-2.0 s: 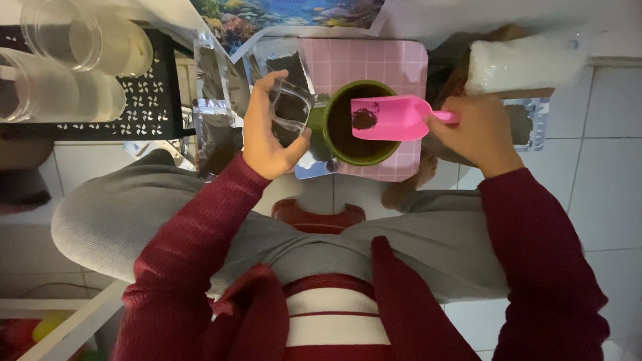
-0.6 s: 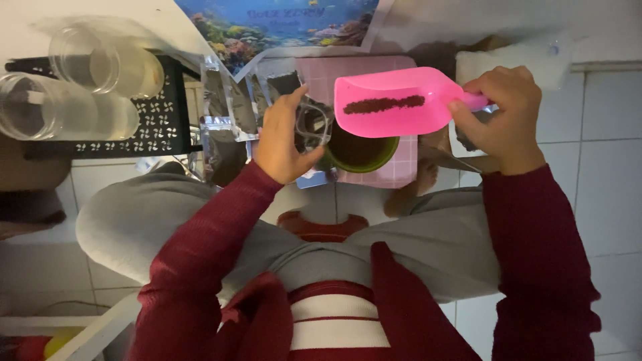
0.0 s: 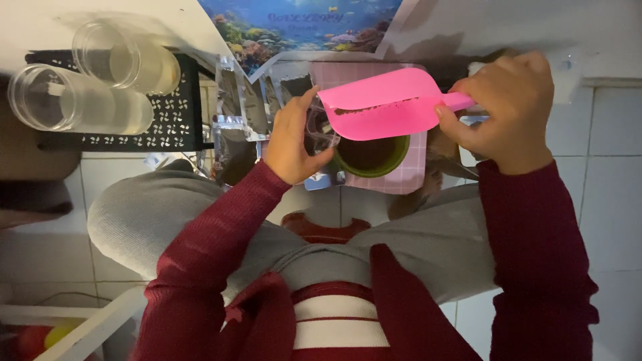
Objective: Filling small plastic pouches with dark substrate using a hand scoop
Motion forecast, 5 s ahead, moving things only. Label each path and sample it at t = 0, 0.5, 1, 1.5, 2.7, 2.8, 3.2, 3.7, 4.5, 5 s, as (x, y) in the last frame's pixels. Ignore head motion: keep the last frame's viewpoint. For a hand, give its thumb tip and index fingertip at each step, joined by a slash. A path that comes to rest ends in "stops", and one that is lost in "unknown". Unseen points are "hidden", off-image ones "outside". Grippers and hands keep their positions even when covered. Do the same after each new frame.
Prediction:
pink plastic scoop: (393, 103) (386, 101) (384, 96) (384, 98) (380, 98) (383, 99) (387, 90) (408, 122) (389, 129) (409, 138)
clear and silver zip pouch: (320, 128) (317, 127) (316, 125) (318, 128) (318, 125) (317, 126) (315, 120) (299, 111) (291, 122) (296, 120)
left hand: (331, 144)/(317, 89) (330, 144)/(315, 87) (328, 141)/(312, 86) (330, 143)/(315, 87) (328, 137)/(313, 81) (327, 138)/(309, 81) (325, 135)/(308, 78) (317, 126)/(287, 73) (313, 131)/(281, 91) (317, 129)/(286, 84)
right hand: (444, 95)/(458, 105) (434, 92)/(454, 99) (431, 89)/(452, 96) (428, 90)/(453, 101) (427, 90)/(446, 101) (435, 91)/(446, 102) (433, 86)/(446, 96) (434, 123)/(444, 120) (406, 126)/(427, 127) (440, 137)/(444, 134)

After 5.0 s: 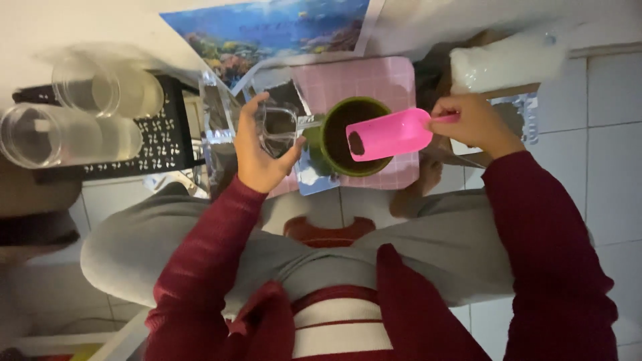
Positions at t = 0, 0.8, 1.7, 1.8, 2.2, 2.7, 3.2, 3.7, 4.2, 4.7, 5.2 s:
pink plastic scoop: (398, 132) (436, 96) (354, 93) (352, 93) (349, 89) (349, 88) (348, 89) (350, 94) (346, 96) (345, 98) (348, 108)
clear and silver zip pouch: (279, 128) (301, 131) (296, 128) (295, 125) (297, 127) (296, 125) (295, 124) (295, 125) (298, 127) (306, 129) (306, 134)
left hand: (302, 135)/(264, 94) (319, 146)/(293, 100) (313, 141)/(283, 85) (311, 140)/(281, 84) (314, 139)/(281, 85) (312, 140)/(283, 84) (313, 137)/(281, 84) (314, 138)/(281, 85) (313, 142)/(285, 86) (317, 144)/(289, 88) (317, 145)/(289, 89)
right hand: (429, 128)/(433, 124) (473, 90)/(482, 94) (418, 70)/(438, 76) (416, 71)/(435, 75) (411, 69)/(429, 74) (411, 68)/(431, 75) (414, 69)/(433, 77) (414, 73)/(435, 81) (406, 77)/(431, 84) (404, 82)/(431, 88) (406, 89)/(431, 95)

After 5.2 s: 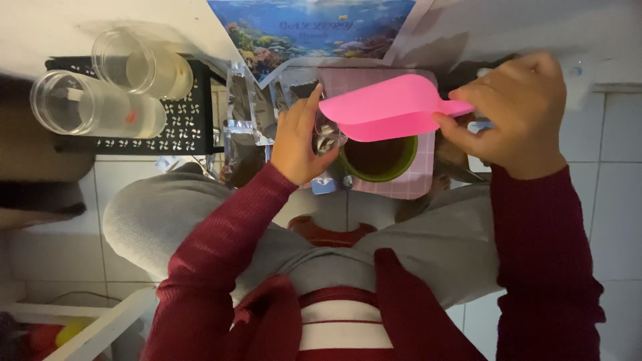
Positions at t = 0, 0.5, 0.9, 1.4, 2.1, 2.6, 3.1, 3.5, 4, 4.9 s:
pink plastic scoop: (392, 107) (438, 93) (406, 136) (395, 136) stops
clear and silver zip pouch: (328, 132) (322, 122) (316, 120) (306, 125) (360, 97) (356, 102) (356, 101) (359, 100) (352, 104) (354, 111)
left hand: (337, 145)/(318, 87) (336, 139)/(313, 83) (339, 134)/(298, 80) (327, 133)/(280, 99) (351, 138)/(340, 109) (354, 132)/(346, 112) (321, 120)/(329, 122) (320, 120)/(331, 120) (319, 118)/(332, 114) (320, 118)/(328, 113)
right hand: (436, 99)/(460, 107) (477, 89)/(497, 91) (422, 130)/(439, 126) (330, 170)/(338, 117) (360, 141)/(367, 125) (370, 116)/(390, 144) (377, 106)/(388, 139) (379, 108)/(393, 137) (379, 109)/(381, 73) (377, 114)/(386, 138)

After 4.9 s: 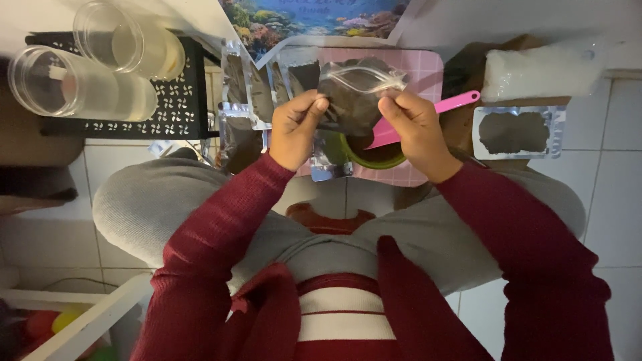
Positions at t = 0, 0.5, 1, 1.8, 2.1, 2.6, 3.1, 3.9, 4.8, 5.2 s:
clear and silver zip pouch: (358, 95) (360, 95) (376, 96) (363, 83) (361, 78) (356, 73) (360, 81) (357, 94) (357, 96) (366, 90)
left hand: (321, 103)/(330, 98) (323, 100)/(331, 99) (332, 117)/(343, 119) (320, 105)/(333, 110) (341, 114)/(337, 85) (347, 117)/(341, 92) (348, 120)/(342, 104) (360, 124)/(347, 95) (350, 112)/(343, 92) (324, 101)/(332, 97)
right hand: (382, 98)/(392, 124) (382, 92)/(397, 118) (399, 84)/(394, 92) (385, 96)/(404, 126) (375, 100)/(400, 128) (362, 115)/(390, 134) (364, 119)/(369, 110) (381, 104)/(383, 109) (380, 107)/(381, 111) (388, 102)/(384, 102)

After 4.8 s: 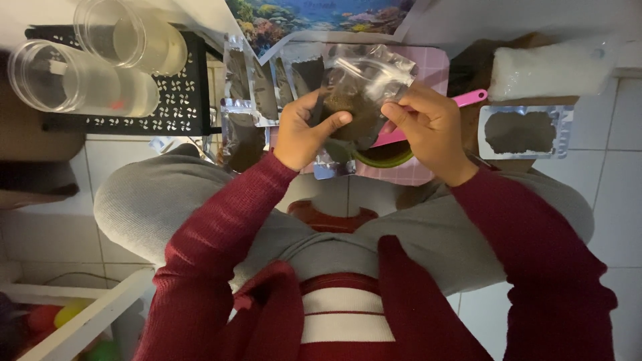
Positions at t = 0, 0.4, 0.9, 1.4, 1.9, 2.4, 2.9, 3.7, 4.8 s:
clear and silver zip pouch: (362, 94) (371, 88) (371, 87) (366, 89) (367, 89) (366, 89) (363, 96) (318, 130) (319, 129)
left hand: (355, 112)/(348, 91) (328, 99)/(336, 95) (362, 131)/(344, 100) (360, 117)/(342, 92) (354, 110)/(338, 92) (345, 109)/(336, 93) (331, 104)/(338, 84) (339, 150)/(312, 89) (330, 149)/(322, 89)
right hand: (385, 106)/(386, 111) (393, 101)/(389, 101) (393, 103)/(388, 103) (389, 107)/(387, 113) (390, 103)/(385, 107) (390, 104)/(387, 108) (387, 109)/(392, 123) (392, 132)/(380, 104) (442, 130)/(460, 145)

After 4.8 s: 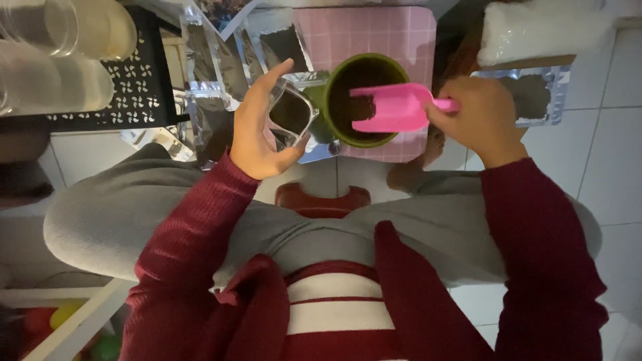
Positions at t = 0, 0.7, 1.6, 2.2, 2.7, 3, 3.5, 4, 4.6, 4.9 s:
pink plastic scoop: (399, 108) (420, 116) (456, 102) (405, 78) (389, 69) (385, 70) (378, 78) (382, 73) (378, 80) (395, 65)
clear and silver zip pouch: (290, 113) (296, 99) (305, 106) (312, 102) (310, 99) (312, 102) (311, 105) (314, 103) (313, 103) (308, 94)
left hand: (306, 134)/(288, 67) (318, 111)/(291, 48) (317, 130)/(301, 63) (323, 121)/(297, 56) (321, 119)/(288, 45) (328, 124)/(292, 45) (324, 122)/(292, 48) (324, 120)/(293, 48) (323, 122)/(293, 49) (322, 118)/(287, 46)
right hand: (429, 102)/(449, 117) (455, 112)/(464, 118) (505, 93)/(512, 120) (478, 60)/(484, 74) (456, 46)/(478, 73) (452, 53)/(469, 61) (441, 58)/(456, 69) (434, 58)/(456, 66) (429, 64)/(453, 75) (447, 47)/(459, 59)

